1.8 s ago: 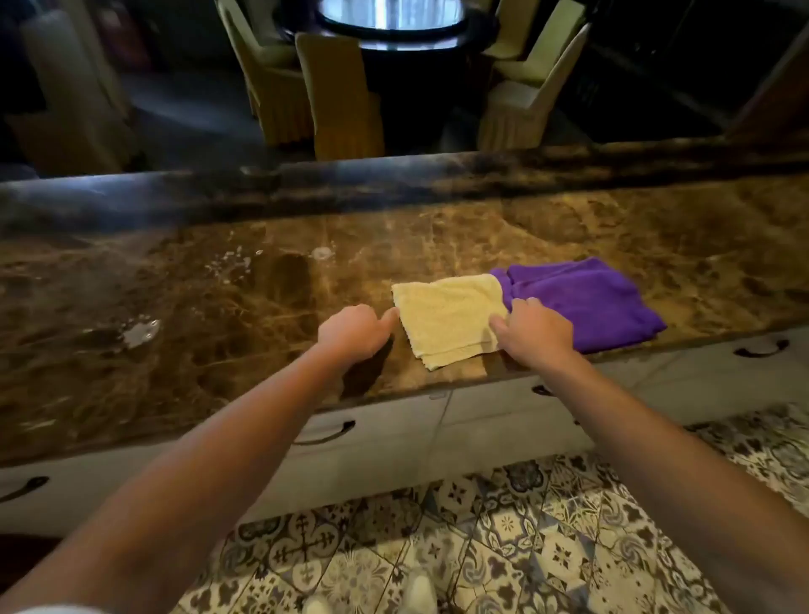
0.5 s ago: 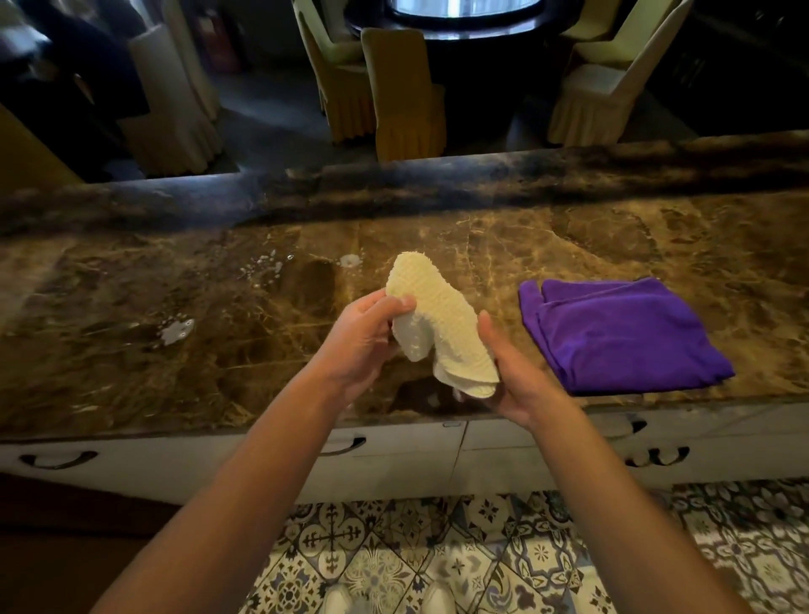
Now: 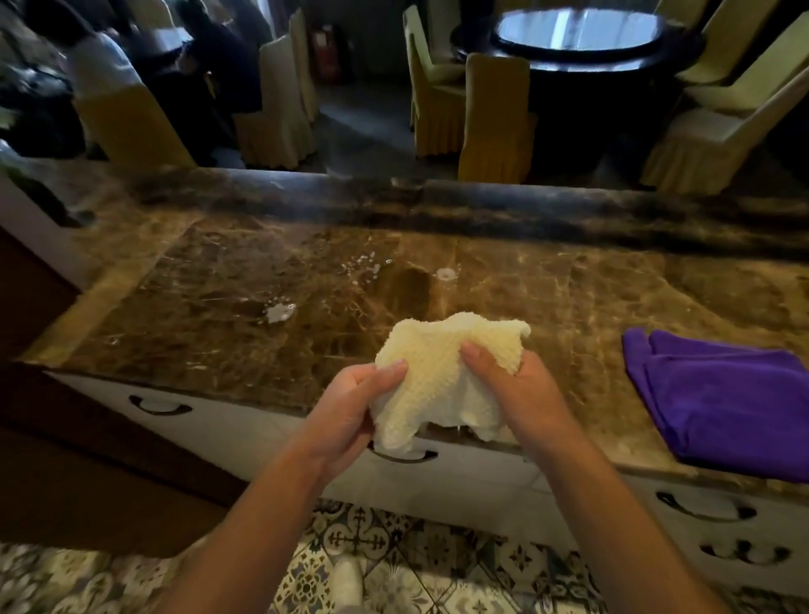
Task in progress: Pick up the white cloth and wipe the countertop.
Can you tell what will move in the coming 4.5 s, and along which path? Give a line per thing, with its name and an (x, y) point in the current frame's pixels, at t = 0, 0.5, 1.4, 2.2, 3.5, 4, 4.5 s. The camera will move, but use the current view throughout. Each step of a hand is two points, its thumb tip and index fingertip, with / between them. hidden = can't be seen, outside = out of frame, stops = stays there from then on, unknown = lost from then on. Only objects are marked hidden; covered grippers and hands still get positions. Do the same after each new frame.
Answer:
pale yellowish-white cloth: (445, 373) (324, 316) (446, 279) (404, 236) (335, 277) (430, 263) (278, 342)
left hand: (409, 364)/(427, 369) (286, 296)/(306, 318) (234, 282)/(228, 269) (236, 281)/(227, 264) (229, 288)/(224, 270) (197, 298)/(196, 279) (193, 295)/(195, 279)
right hand: (463, 342)/(447, 341) (334, 286)/(343, 291) (416, 287)/(446, 291) (378, 228)/(400, 216) (310, 277)/(320, 260) (404, 252)/(434, 243) (259, 353)/(259, 328)

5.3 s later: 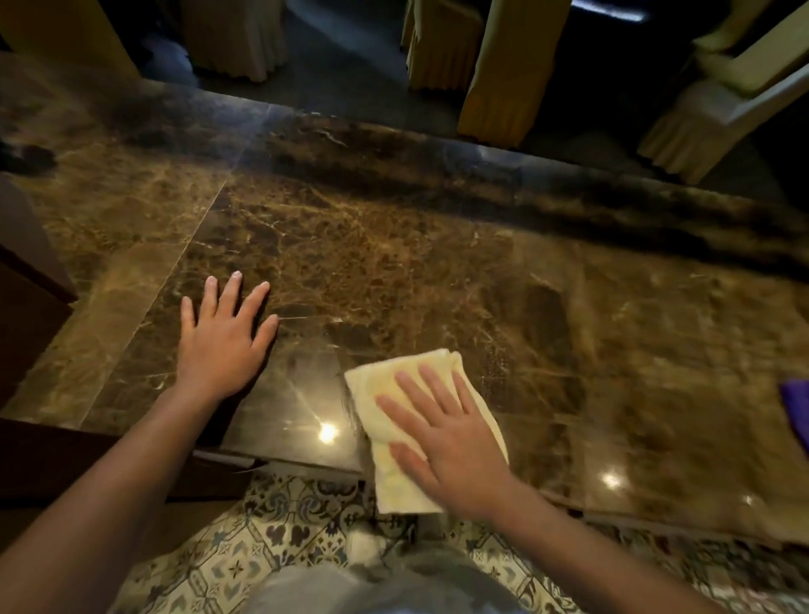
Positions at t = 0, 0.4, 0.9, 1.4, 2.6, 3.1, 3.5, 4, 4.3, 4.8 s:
pale yellowish-white cloth: (421, 425) (597, 380) (406, 453) (605, 388) (376, 381) (618, 401) (420, 400) (472, 388) (560, 318) (418, 429)
left hand: (270, 315)/(258, 283) (285, 322)/(280, 291) (283, 323)/(279, 293) (284, 323)/(277, 292) (283, 322)/(277, 291) (309, 331)/(280, 293) stops
right hand: (396, 442)/(384, 397) (579, 356)/(620, 347) (408, 460)/(378, 427) (601, 400)/(598, 366) (388, 415)/(358, 390) (628, 414)/(625, 383) (413, 431)/(401, 394) (489, 389)/(471, 366) (570, 307)/(562, 290) (435, 460)/(412, 433)

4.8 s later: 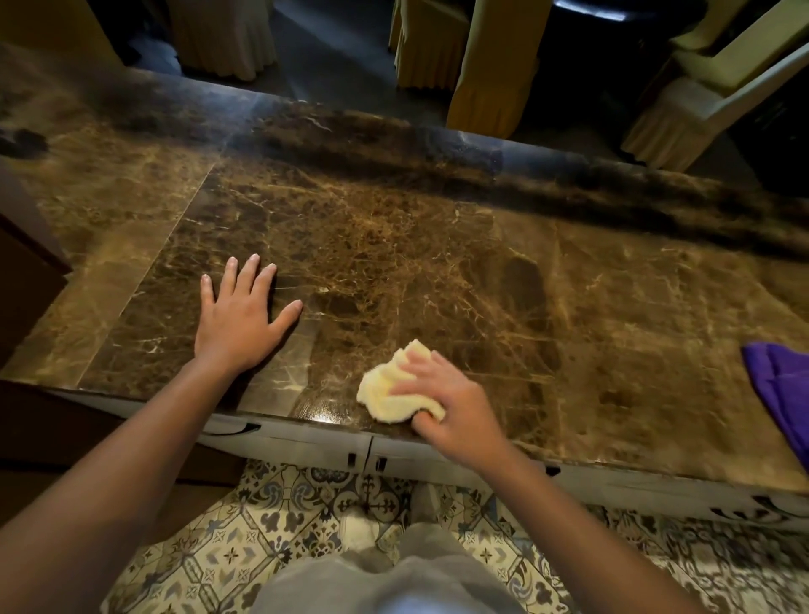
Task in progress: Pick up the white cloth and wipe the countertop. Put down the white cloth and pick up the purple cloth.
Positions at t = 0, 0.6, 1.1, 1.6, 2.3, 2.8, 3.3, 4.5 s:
pale yellowish-white cloth: (399, 386) (540, 317) (395, 402) (396, 369) (501, 397) (733, 416) (777, 405) (695, 386)
left hand: (296, 301)/(268, 266) (293, 303)/(268, 267) (293, 304)/(266, 269) (296, 347)/(304, 341) (526, 398)/(532, 394) (741, 382)/(747, 387) (777, 371)/(769, 385) (671, 374)/(652, 405)
right hand: (416, 414)/(393, 389) (549, 312)/(542, 290) (413, 443)/(387, 406) (404, 371)/(395, 336) (517, 391)/(493, 384) (783, 422)/(704, 393) outside/(778, 378) (724, 375)/(753, 405)

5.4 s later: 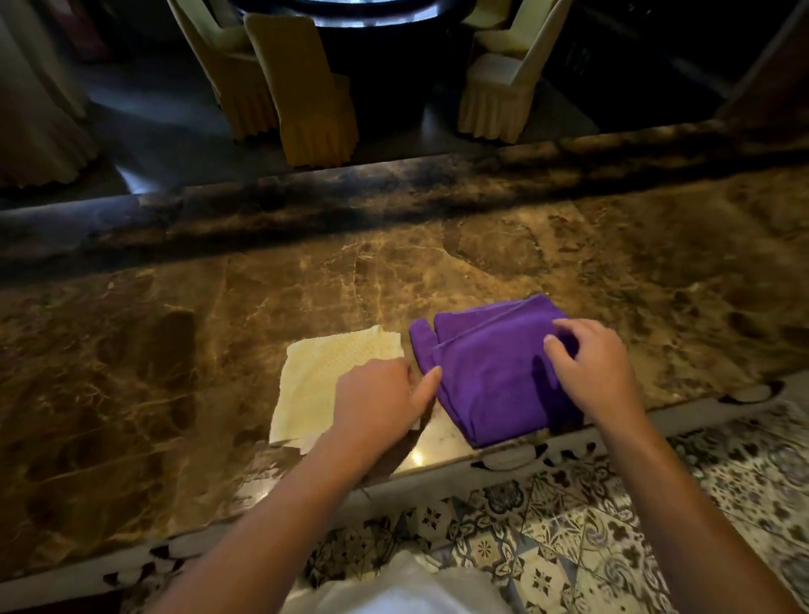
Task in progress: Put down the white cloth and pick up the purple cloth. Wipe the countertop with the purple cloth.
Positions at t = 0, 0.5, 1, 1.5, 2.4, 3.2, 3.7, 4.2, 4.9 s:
purple cloth: (501, 368) (512, 366) (506, 355) (468, 339) (86, 466) (85, 433) (185, 383) (66, 297) (136, 294)
left hand: (441, 366)/(403, 391) (488, 376)/(454, 387) (465, 332)/(469, 364) (423, 325)/(439, 332) outside/(39, 436) outside outside outside outside
right hand: (548, 340)/(556, 329) (548, 357)/(590, 361) (529, 327)/(527, 362) (505, 338)/(494, 311) (92, 434)/(100, 428) (18, 528)/(121, 446) (140, 387)/(184, 350) (9, 311)/(46, 279) (92, 304)/(129, 274)

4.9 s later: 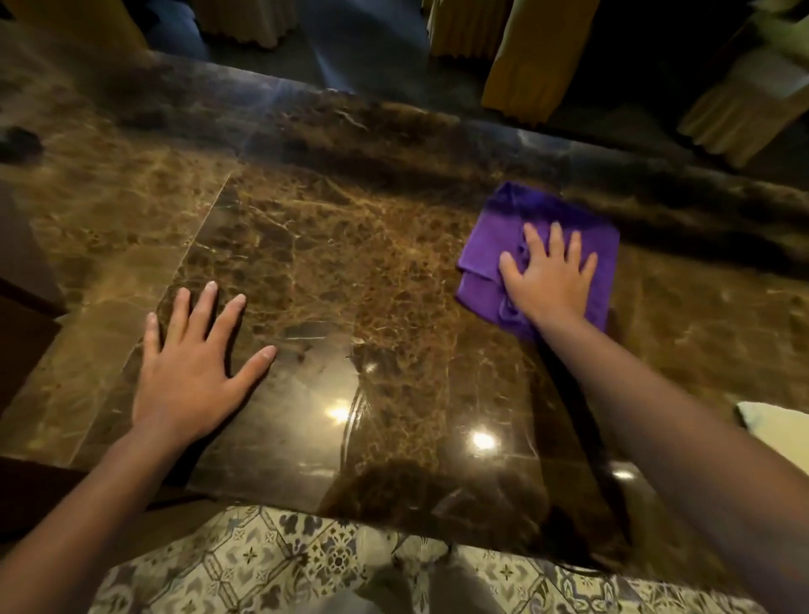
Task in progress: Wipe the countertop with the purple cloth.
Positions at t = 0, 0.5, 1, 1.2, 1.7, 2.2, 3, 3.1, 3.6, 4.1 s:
purple cloth: (538, 262) (401, 371) (388, 215) (339, 376) (410, 225) (491, 341) (666, 460) (670, 402) (578, 397) (615, 452)
left hand: (266, 347)/(235, 296) (185, 366)/(166, 321) (190, 369)/(165, 322) (188, 369)/(165, 322) (190, 368)/(167, 322) (189, 369)/(165, 322) (328, 423)/(293, 365) (328, 425)/(295, 366) (331, 425)/(296, 366) (288, 432)/(250, 368)
right hand: (505, 259)/(531, 234) (356, 392)/(373, 332) (349, 222)/(378, 191) (297, 396)/(315, 334) (370, 229)/(400, 198) (454, 350)/(469, 304) (623, 460)/(638, 410) (629, 397)/(648, 359) (541, 404)/(552, 351) (577, 441)/(597, 396)

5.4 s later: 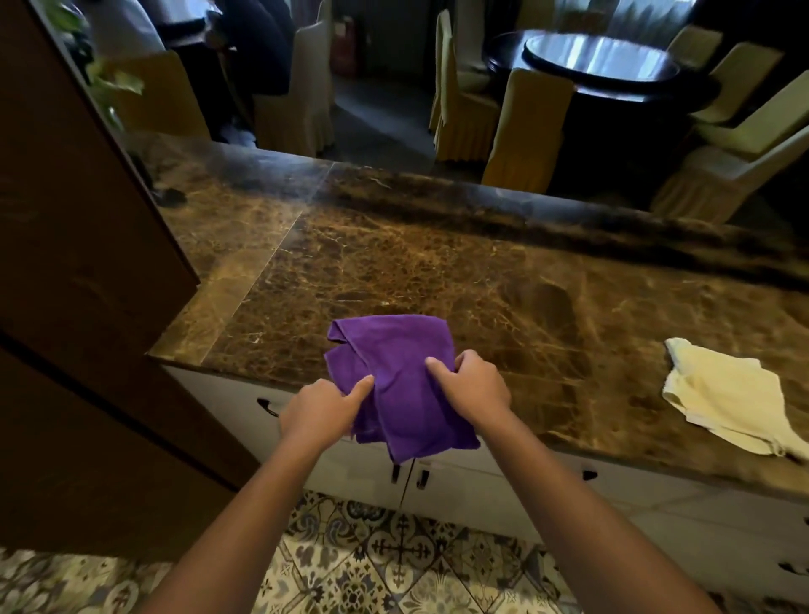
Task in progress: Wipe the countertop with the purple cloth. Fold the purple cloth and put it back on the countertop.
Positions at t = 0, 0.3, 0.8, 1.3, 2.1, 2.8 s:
purple cloth: (401, 382) (411, 397) (564, 410) outside outside outside
left hand: (372, 374)/(344, 422) (407, 386)/(394, 418) (536, 390)/(540, 405) (775, 467)/(754, 499) outside outside
right hand: (429, 356)/(452, 369) (413, 372)/(417, 386) (601, 376)/(574, 381) outside outside outside

